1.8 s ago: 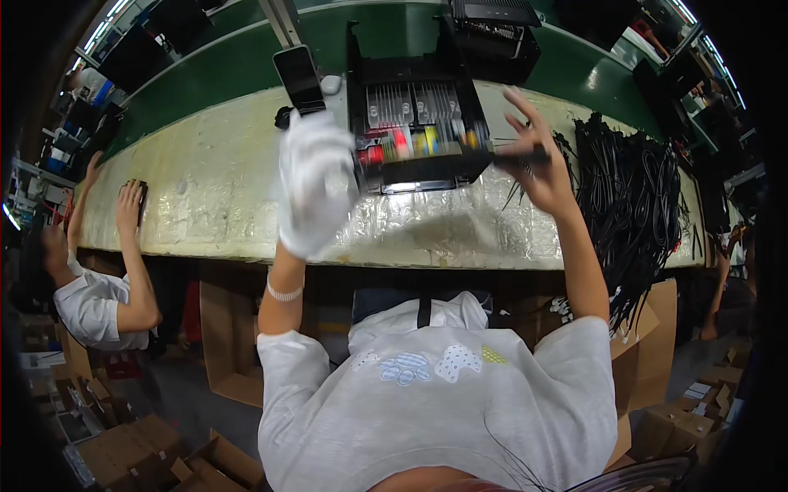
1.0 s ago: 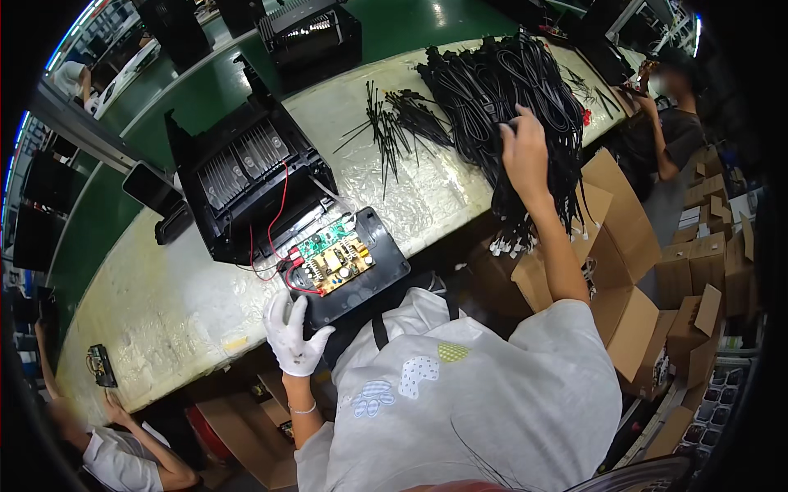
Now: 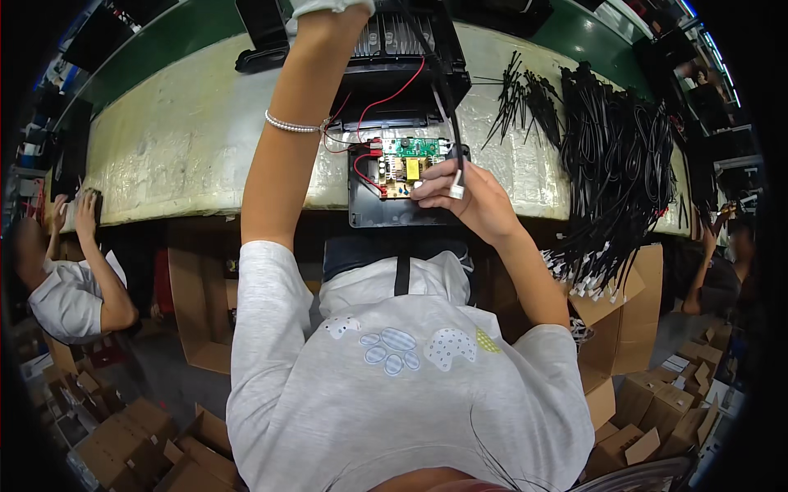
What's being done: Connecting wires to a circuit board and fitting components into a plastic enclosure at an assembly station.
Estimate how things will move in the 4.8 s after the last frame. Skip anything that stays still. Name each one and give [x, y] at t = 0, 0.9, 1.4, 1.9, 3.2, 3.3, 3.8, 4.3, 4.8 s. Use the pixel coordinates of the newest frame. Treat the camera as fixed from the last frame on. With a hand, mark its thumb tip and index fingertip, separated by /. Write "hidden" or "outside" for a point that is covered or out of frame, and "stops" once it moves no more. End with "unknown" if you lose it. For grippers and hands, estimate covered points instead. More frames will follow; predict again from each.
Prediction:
black power cable: [441, 86] [433, 81] [429, 76] [428, 66] [445, 107] [443, 108] [439, 94] [439, 83] [441, 78]
black zip tie: hidden hidden hidden hidden [472, 148] [476, 145] [447, 127] [431, 123] [460, 128]
left hand: outside outside outside outside [446, 166]/[427, 156] [445, 165]/[426, 155] [436, 136]/[428, 130] [427, 128]/[419, 129] [446, 128]/[451, 124]
right hand: [464, 162]/[427, 174] [449, 156]/[451, 156] [451, 166]/[455, 162] [479, 125]/[474, 119] [491, 159]/[485, 157] [494, 155]/[489, 154] [452, 131]/[448, 140] [453, 145]/[452, 137] [456, 140]/[459, 131]

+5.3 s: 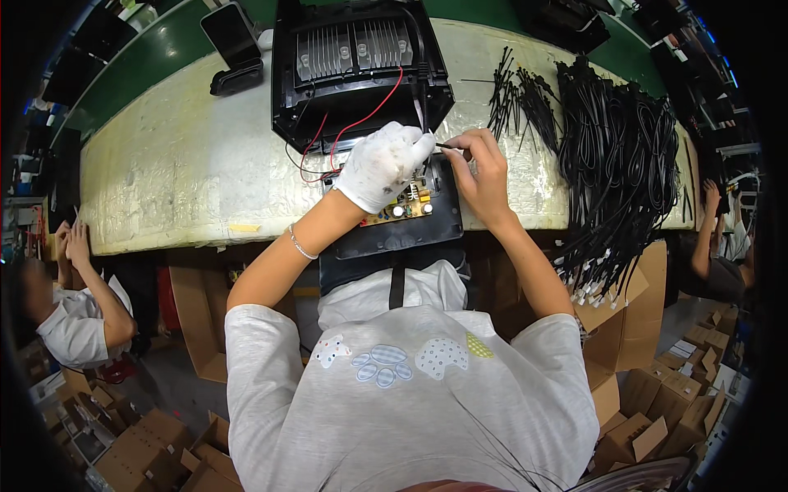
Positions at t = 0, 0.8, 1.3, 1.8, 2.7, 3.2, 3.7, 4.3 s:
black lid with circuit board: [399, 209] [399, 209] [399, 209] [399, 209] [399, 209] [399, 209] [395, 198] [420, 210]
black power cable: [426, 86] [425, 86] [423, 75] [424, 72] [423, 70] [423, 84] [403, 80] [403, 80]
left hand: [405, 157]/[429, 140] [417, 157]/[436, 143] [434, 156]/[450, 147] [421, 148]/[433, 140] [437, 144]/[429, 125] [437, 135]/[419, 109] [370, 252]/[356, 213] [385, 279]/[392, 271]
right hand: [449, 150]/[452, 146] [450, 149]/[452, 144] [454, 156]/[455, 154] [458, 148]/[459, 143] [470, 147]/[475, 146] [455, 155]/[463, 150] [443, 161]/[449, 158] [389, 148]/[359, 138]

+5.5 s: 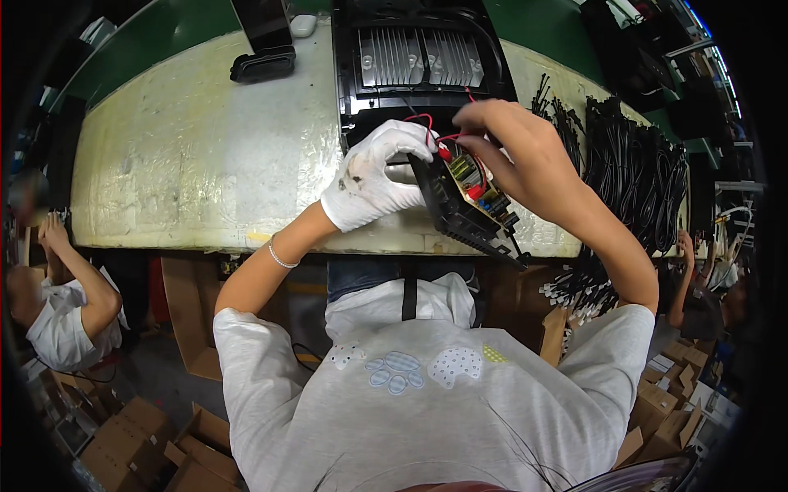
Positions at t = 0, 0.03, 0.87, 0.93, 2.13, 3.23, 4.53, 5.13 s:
black plastic enclosure with heat sinks: [421, 74] [421, 74] [421, 74] [421, 74] [421, 74] [421, 74] outside outside
black lid with circuit board: [468, 207] [468, 206] [474, 213] [473, 212] [487, 216] [480, 193] outside outside
black plastic enclosure with heat sinks: [59, 154] [59, 154] [59, 154] [59, 154] [59, 154] [59, 154] [59, 154] [112, 150]
black lid with circuit board: hidden hidden hidden hidden hidden [77, 125] [77, 125] [91, 135]
left hand: [439, 198]/[431, 157] [439, 196]/[430, 155] [433, 189]/[428, 158] [435, 193]/[428, 158] [432, 190]/[435, 173] [420, 195]/[406, 170] outside [215, 349]/[266, 293]
right hand: [470, 141]/[460, 118] [472, 143]/[464, 124] [464, 163]/[443, 150] [466, 166]/[447, 152] [475, 176]/[459, 167] [548, 224]/[579, 217] [510, 20]/[525, 9] [180, 113]/[170, 87]

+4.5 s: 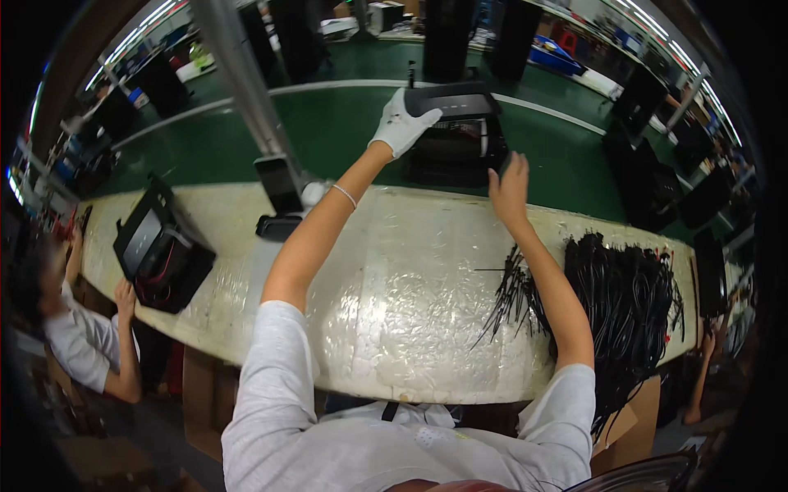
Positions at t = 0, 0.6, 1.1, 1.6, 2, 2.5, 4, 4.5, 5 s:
black plastic enclosure with heat sinks: [453, 141] [487, 133] stops
black lid with circuit board: [452, 103] [489, 98] [489, 98] [489, 98] [489, 98] [489, 98] hidden hidden hidden
black plastic enclosure with heat sinks: [169, 256] [167, 249] [215, 357] [378, 341] [394, 268] [392, 257] stops
black lid with circuit board: [144, 231] [145, 232] [188, 342] [368, 339] [387, 232] [404, 371] stops
black power cable: hidden hidden hidden hidden hidden hidden [443, 338] [438, 328] [447, 318]
left hand: [439, 115]/[407, 90] [217, 428]/[263, 404] [186, 362]/[173, 336] [335, 344]/[311, 289] [353, 234]/[342, 201] [349, 399]/[353, 383] [343, 172]/[353, 181] [355, 217]/[373, 224] [356, 214]/[375, 229]
right hand: [492, 170]/[506, 154] [217, 238]/[211, 212] [305, 353]/[297, 332] [447, 385]/[447, 383] [467, 235]/[468, 203] [530, 345]/[542, 325] [456, 365]/[447, 358] [439, 351]/[442, 347] [439, 353]/[442, 348]

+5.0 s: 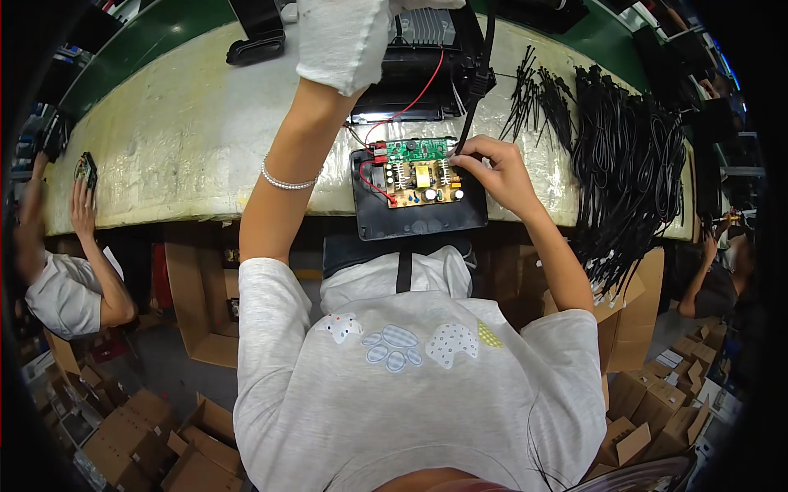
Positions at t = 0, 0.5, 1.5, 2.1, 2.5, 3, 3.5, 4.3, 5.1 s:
black power cable: [478, 86] [472, 80] [456, 94] [447, 84] [444, 68] [450, 59] [451, 66] [451, 58] [451, 47]
black zip tie: hidden hidden [501, 128] [462, 120] [439, 100] [465, 121] [466, 127] [471, 133] [482, 120]
left hand: outside outside [453, 91]/[440, 88] [446, 122]/[445, 117] [436, 116]/[431, 112] [461, 125]/[459, 120] [431, 136]/[455, 126] [457, 137]/[468, 126] [459, 125]/[466, 117]
right hand: [457, 159]/[458, 155] [457, 157]/[459, 154] [522, 135]/[515, 125] [474, 131]/[473, 122] [463, 131]/[461, 123] [457, 140]/[464, 128] [471, 137]/[476, 129] [472, 144]/[476, 139] [487, 124]/[492, 127]

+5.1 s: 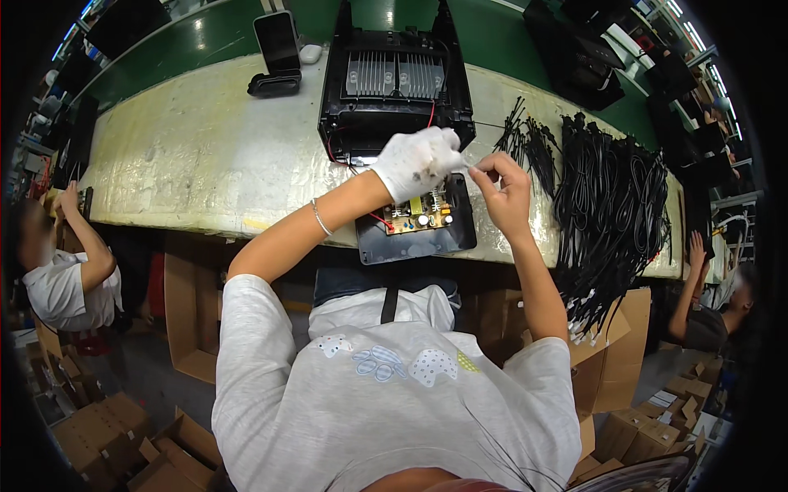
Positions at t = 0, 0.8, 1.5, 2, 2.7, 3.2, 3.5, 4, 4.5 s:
black lid with circuit board: [416, 218] [416, 218] [428, 224] [425, 217] [429, 199] stops
black power cable: [445, 98] [450, 112] [462, 92] hidden hidden hidden hidden hidden hidden
left hand: [449, 170]/[455, 163] [459, 157]/[445, 139] [400, 276]/[405, 270] [391, 216]/[379, 181] [401, 184]/[390, 160] [398, 187]/[390, 165] [399, 187]/[394, 163] [403, 182]/[395, 154] [402, 184]/[400, 162]
right hand: [473, 170]/[478, 173] [482, 173]/[490, 172] [391, 160]/[360, 164] [400, 175]/[410, 155] [422, 159]/[420, 150] [421, 167]/[417, 159] [402, 134]/[391, 123] [420, 157]/[416, 144] [430, 161]/[420, 155]

